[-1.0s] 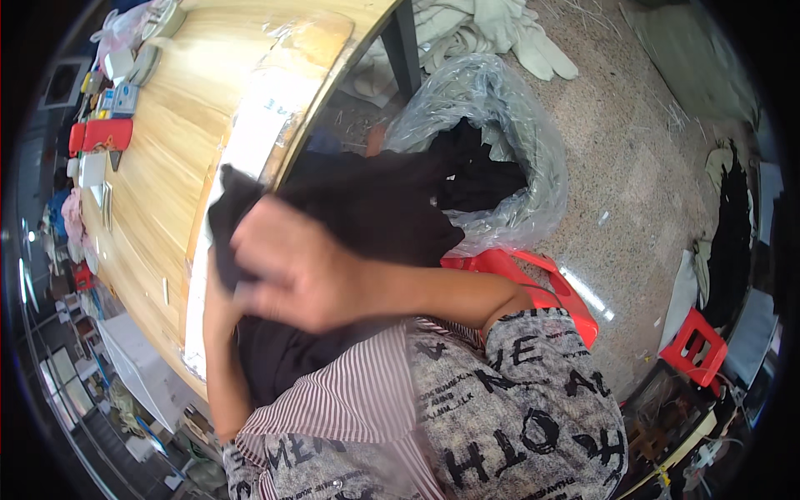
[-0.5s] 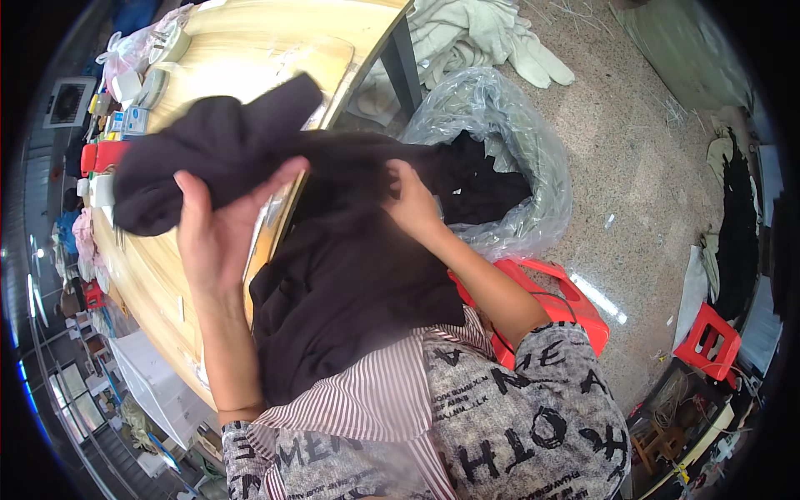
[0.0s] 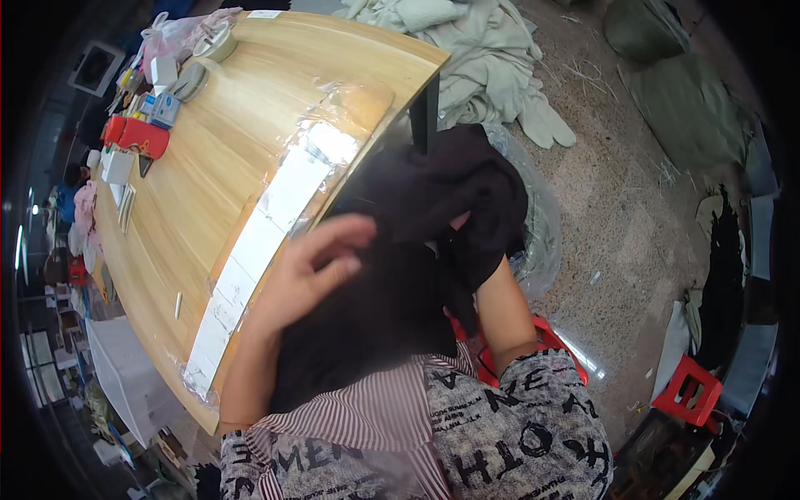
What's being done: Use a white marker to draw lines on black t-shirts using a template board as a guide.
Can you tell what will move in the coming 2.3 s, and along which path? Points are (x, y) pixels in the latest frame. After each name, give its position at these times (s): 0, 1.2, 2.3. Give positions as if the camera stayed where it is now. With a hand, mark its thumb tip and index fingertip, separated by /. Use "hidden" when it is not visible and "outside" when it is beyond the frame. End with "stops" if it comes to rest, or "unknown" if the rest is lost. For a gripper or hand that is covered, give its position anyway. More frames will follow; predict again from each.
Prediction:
black t-shirt: (444, 200) (293, 350) (395, 313)
left hand: (365, 293)/(374, 229) (146, 385)/(166, 374) (267, 333)/(264, 305)
right hand: (417, 173)/(418, 146) (333, 276)/(300, 252) (415, 238)/(421, 236)

